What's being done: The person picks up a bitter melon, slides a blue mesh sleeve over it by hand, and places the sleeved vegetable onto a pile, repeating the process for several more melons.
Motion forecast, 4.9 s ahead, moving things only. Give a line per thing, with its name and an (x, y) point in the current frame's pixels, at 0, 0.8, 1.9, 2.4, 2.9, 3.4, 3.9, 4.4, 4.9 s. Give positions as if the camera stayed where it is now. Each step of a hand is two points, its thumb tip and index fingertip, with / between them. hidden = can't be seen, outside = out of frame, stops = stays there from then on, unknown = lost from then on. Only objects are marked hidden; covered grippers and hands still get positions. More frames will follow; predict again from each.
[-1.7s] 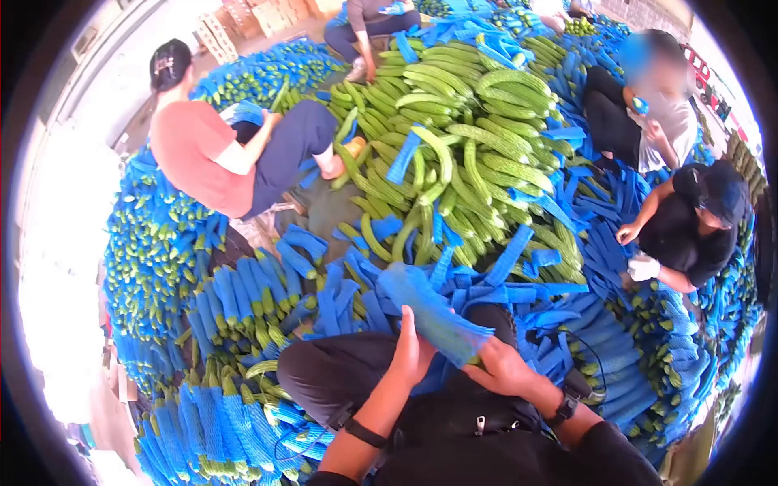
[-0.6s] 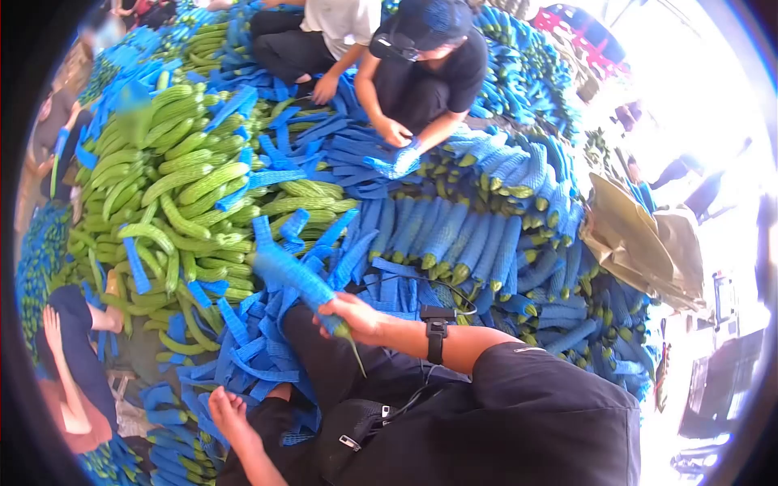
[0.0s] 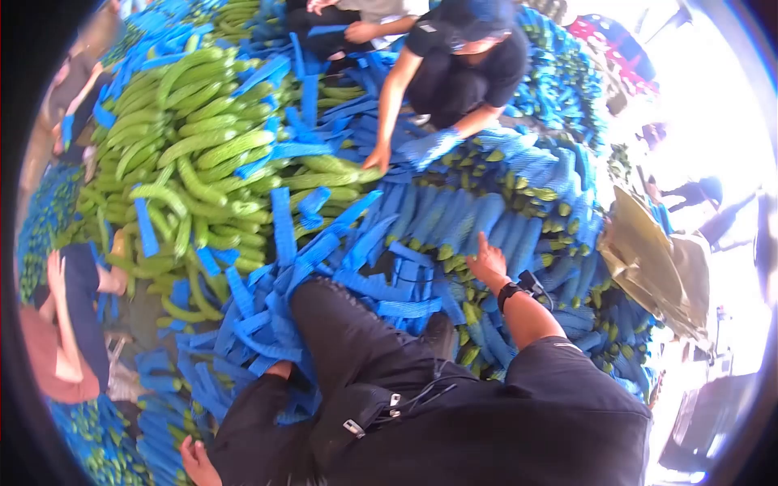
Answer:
blue mesh sleeve: hidden hidden (231, 359) (266, 377) (245, 357) (234, 353) (257, 298) (303, 247) (364, 204)
left hand: (195, 444)/(189, 438) (191, 449)/(192, 446) (265, 381)/(258, 373) (242, 382)/(250, 379) (254, 361)/(256, 360) (264, 346)/(265, 344) (290, 319)/(285, 313) (313, 284)/(314, 276) (276, 343)/(280, 336)
right hand: (468, 261)/(484, 234) (368, 300)/(366, 295) (267, 394)/(246, 351) (264, 336)/(254, 331) (269, 327)/(260, 339) (273, 352)/(269, 349) (255, 313)/(239, 299) (285, 251)/(277, 231) (346, 207)/(345, 203)

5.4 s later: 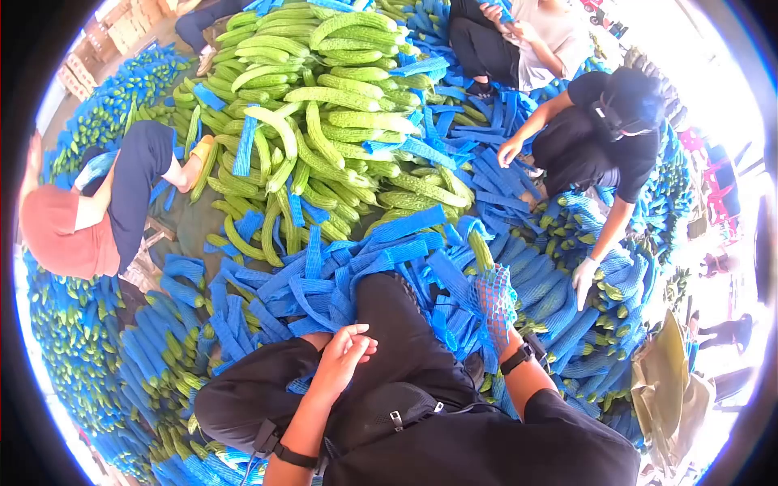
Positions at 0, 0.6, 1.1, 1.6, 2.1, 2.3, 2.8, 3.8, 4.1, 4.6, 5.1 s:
green bitter melon: (481, 253) (417, 268) (434, 216) (357, 319) (337, 246) (324, 236) (321, 268) (322, 331) (350, 300) (448, 301) (577, 327)
blue mesh sleeve: (496, 304) (463, 353) (476, 299) (436, 363) (421, 344) (409, 348) (384, 338) (324, 333) (353, 303) (449, 298) (579, 325)
blue mesh sleeve: hidden (388, 311) (383, 351) hidden hidden hidden hidden hidden hidden hidden hidden
left hand: (364, 340)/(367, 330) (399, 322)/(390, 307) (363, 336)/(348, 317) (320, 303)/(299, 288) (361, 317)/(334, 283) (378, 330)/(353, 289) (334, 309)/(337, 307) (300, 309)/(321, 301) (317, 301)/(307, 286) (327, 315)/(323, 317) (212, 349)/(212, 341)
right hand: (472, 279)/(473, 275) (428, 340)/(428, 314) (440, 259)/(439, 247) (393, 350)/(387, 319) (397, 306)/(380, 292) (384, 302)/(363, 290) (370, 330)/(354, 316) (401, 332)/(396, 304) (374, 347)/(374, 314) (456, 316)/(446, 308) (560, 338)/(580, 331)

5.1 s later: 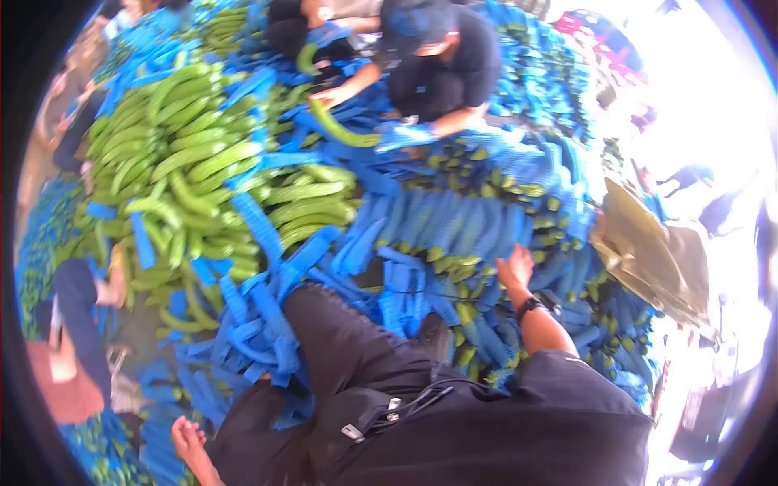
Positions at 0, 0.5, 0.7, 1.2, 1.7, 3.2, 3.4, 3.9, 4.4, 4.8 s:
blue mesh sleeve: hidden hidden (301, 256) (290, 268) (268, 372) (270, 366) (254, 375) (243, 347) (231, 318) (229, 293)
left hand: (186, 424)/(184, 417) (191, 459)/(188, 457) (188, 454)/(186, 454) (188, 439)/(181, 437) (255, 384)/(257, 380) (252, 379)/(254, 370) (244, 376)/(248, 368) (251, 365)/(253, 364) (254, 340)/(251, 331) (248, 308)/(249, 300)
right hand: (497, 260)/(516, 243) (328, 292)/(320, 278) (295, 291)/(288, 275) (278, 306)/(275, 303) (264, 392)/(261, 378) (275, 337)/(271, 342) (268, 361)/(256, 357) (253, 332)/(241, 337) (238, 310)/(227, 314) (219, 304)/(207, 293)

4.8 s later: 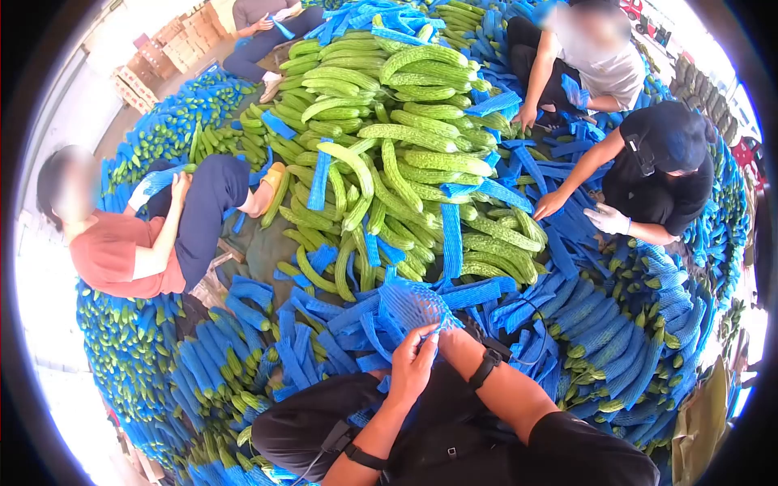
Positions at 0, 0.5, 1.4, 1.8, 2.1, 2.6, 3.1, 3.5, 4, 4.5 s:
green bitter melon: hidden (425, 190) (344, 298) (353, 352) (355, 415) (374, 409) (451, 368) (471, 341) (442, 347) (443, 362)
blue mesh sleeve: (417, 307) (431, 226) (419, 387) (409, 411) (375, 418) (376, 408) (449, 369) (467, 342) (444, 346) (442, 367)
left hand: (436, 338)/(438, 329) (420, 326)/(423, 317) (374, 371)/(365, 349) (362, 380)/(360, 383) (327, 368)/(330, 369) (325, 387)/(355, 376) (408, 372)/(421, 353) (468, 374)/(464, 349) (446, 359)/(432, 338) (426, 402)/(417, 380)
right hand: (396, 307)/(386, 287) (407, 219)/(422, 199) (380, 350)/(373, 328) (394, 380)/(385, 369) (398, 420)/(381, 397) (425, 425)/(410, 414) (450, 384)/(443, 361) (465, 350)/(457, 347) (443, 369)/(449, 361) (446, 337)/(435, 339)

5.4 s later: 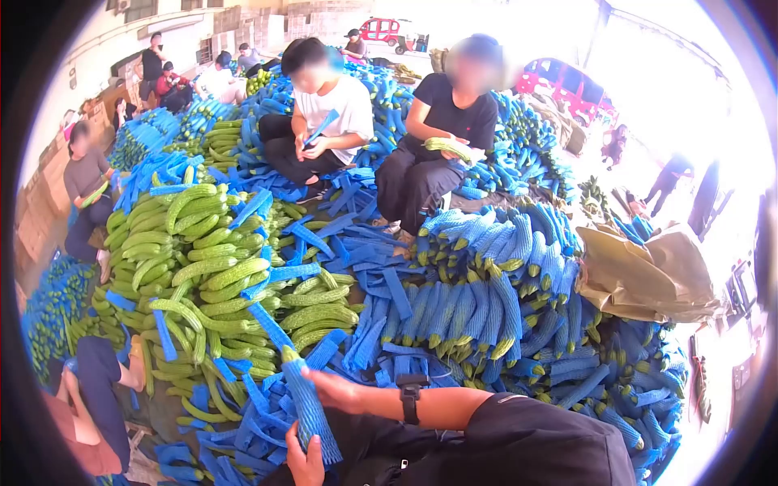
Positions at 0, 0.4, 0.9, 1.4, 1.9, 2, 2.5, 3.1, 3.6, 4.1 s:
green bitter melon: (306, 403) (381, 336) (524, 309) (524, 309) hidden hidden hidden hidden hidden hidden
blue mesh sleeve: (309, 409) (379, 334) (524, 307) (524, 307) hidden hidden hidden hidden hidden hidden
blue mesh sleeve: hidden hidden hidden hidden (317, 362) (314, 365) (261, 413) (287, 442) (278, 444) (260, 440)
left hand: (318, 439)/(298, 423) (306, 450)/(297, 436) (281, 473)/(276, 464) outside outside outside (289, 418)/(280, 417) (283, 440)/(288, 453) (254, 453)/(252, 442) (262, 439)/(264, 439)
right hand: (304, 372)/(295, 387) (372, 344)/(373, 342) (520, 322)/(531, 311) (376, 376)/(374, 367) (327, 353)/(334, 334) (326, 352)/(333, 338) (296, 423)/(288, 411) (293, 439)/(287, 437) (283, 411)/(278, 412) (275, 421)/(269, 420)

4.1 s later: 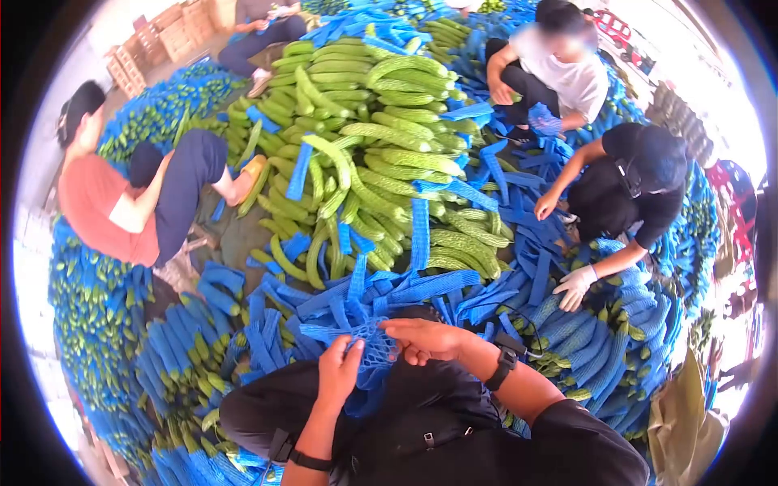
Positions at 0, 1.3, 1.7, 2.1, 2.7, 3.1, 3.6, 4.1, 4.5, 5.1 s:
green bitter melon: (384, 186) (384, 186) (384, 186) (384, 186) (329, 249) (312, 274) (327, 378) (346, 358) (353, 338) (607, 343)
blue mesh sleeve: (355, 341) (366, 312) (393, 288) (414, 235) (402, 315) (397, 339) (357, 365) (359, 347) (353, 333) (609, 341)
left hand: (360, 343)/(358, 342) (396, 327)/(395, 320) (409, 315)/(415, 312) (377, 325)/(383, 320) (341, 314)/(334, 307) (356, 337)/(362, 337) (311, 336)/(322, 344) (319, 347)/(340, 340) (355, 345)/(366, 337) (270, 365)/(265, 347)
right hand: (390, 335)/(378, 326) (377, 315)/(365, 315) (374, 278)/(368, 263) (391, 230)/(396, 209) (364, 308)/(361, 303) (354, 308)/(350, 301) (373, 388)/(365, 357) (408, 380)/(393, 356) (383, 372)/(387, 333) (591, 353)/(600, 357)

